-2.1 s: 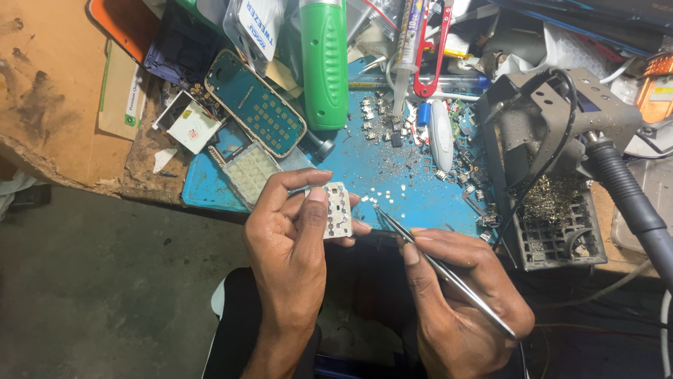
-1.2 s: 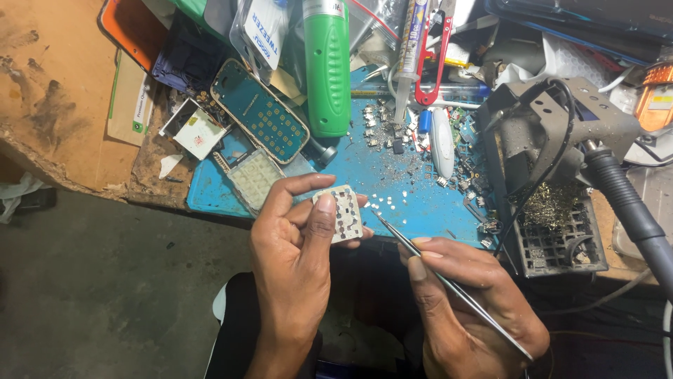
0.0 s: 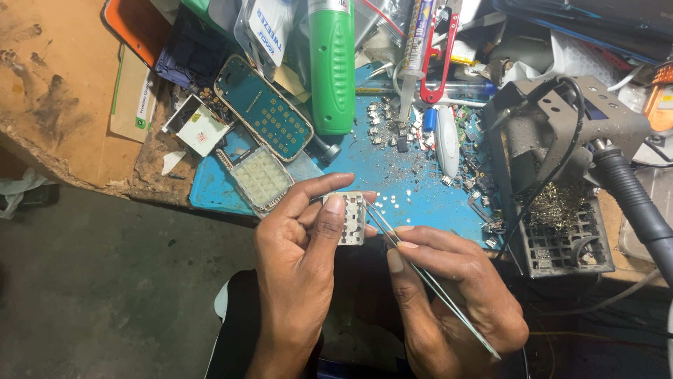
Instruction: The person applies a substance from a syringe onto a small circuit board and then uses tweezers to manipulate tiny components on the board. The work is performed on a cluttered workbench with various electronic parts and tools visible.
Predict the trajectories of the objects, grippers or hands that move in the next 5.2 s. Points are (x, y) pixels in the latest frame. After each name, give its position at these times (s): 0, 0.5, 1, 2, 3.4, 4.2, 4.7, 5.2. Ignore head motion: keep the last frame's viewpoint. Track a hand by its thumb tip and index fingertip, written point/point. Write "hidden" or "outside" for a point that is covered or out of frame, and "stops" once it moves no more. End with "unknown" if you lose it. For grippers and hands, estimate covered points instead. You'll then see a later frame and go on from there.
metal tweezers: (432, 282) (429, 286) (430, 285) (429, 282) (448, 282) (448, 282) (447, 283) (462, 282)
left hand: (340, 197)/(352, 177) (356, 210)/(347, 180) (353, 207)/(349, 181) (356, 208)/(353, 185) (356, 213)/(338, 180) (362, 219)/(353, 180) (362, 219)/(353, 178) (354, 219)/(343, 187)
right hand: (394, 255)/(406, 247) (392, 258)/(402, 250) (394, 259)/(404, 251) (392, 256)/(401, 248) (414, 261)/(427, 251) (415, 258)/(424, 251) (414, 258)/(424, 251) (427, 258)/(436, 248)

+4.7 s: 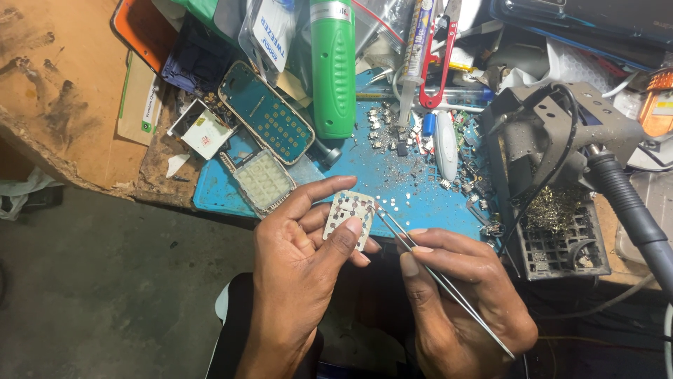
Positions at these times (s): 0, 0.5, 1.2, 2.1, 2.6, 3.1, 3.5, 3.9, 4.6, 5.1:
metal tweezers: (446, 283) (461, 283) (450, 277) (451, 271) (459, 275) (461, 267) (460, 263) (464, 262) (464, 275) (455, 274)
left hand: (363, 220)/(353, 179) (354, 220)/(343, 188) (356, 214)/(350, 184) (353, 213)/(347, 183) (356, 214)/(352, 185) (359, 219)/(355, 188) stops
right hand: (414, 259)/(423, 252) (426, 258)/(436, 248) (419, 255)/(427, 245) (421, 250)/(428, 241) (425, 253)/(434, 243) (429, 246)/(438, 237) (431, 240)/(438, 237) (434, 237)/(437, 238) (428, 249)/(438, 244) (424, 252)/(431, 245)

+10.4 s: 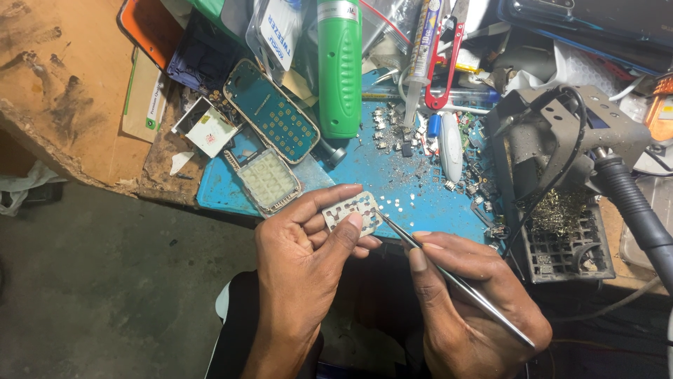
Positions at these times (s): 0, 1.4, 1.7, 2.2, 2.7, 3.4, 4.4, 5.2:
metal tweezers: (457, 280) (466, 284) (478, 283) (467, 280) (461, 277) (459, 281) (466, 285) (465, 281)
right hand: (421, 255)/(431, 250) (425, 255)/(438, 251) (438, 256)/(451, 254) (433, 254)/(441, 249) (429, 253)/(435, 249) (428, 254)/(436, 250) (434, 259)/(442, 254) (434, 258)/(445, 254)

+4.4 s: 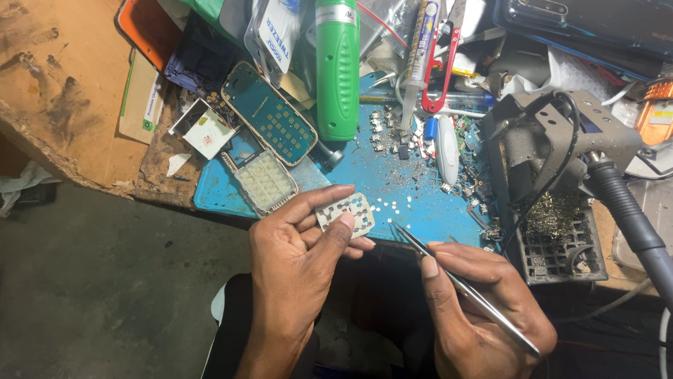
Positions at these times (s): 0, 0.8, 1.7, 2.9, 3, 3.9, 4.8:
white keypad dome sheet: (345, 216) (346, 216) (346, 216) (347, 216) (347, 215) (362, 229) (359, 228)

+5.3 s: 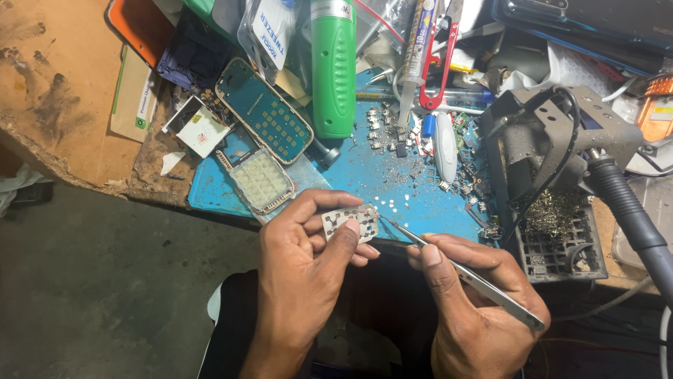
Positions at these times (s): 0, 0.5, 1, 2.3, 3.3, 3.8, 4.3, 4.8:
metal tweezers: (463, 273) (464, 270) (456, 261) (447, 278) stops
right hand: (434, 249)/(443, 245) (440, 252)/(444, 244) (430, 240)/(435, 236) (411, 250)/(422, 248) (415, 250)/(426, 247) stops

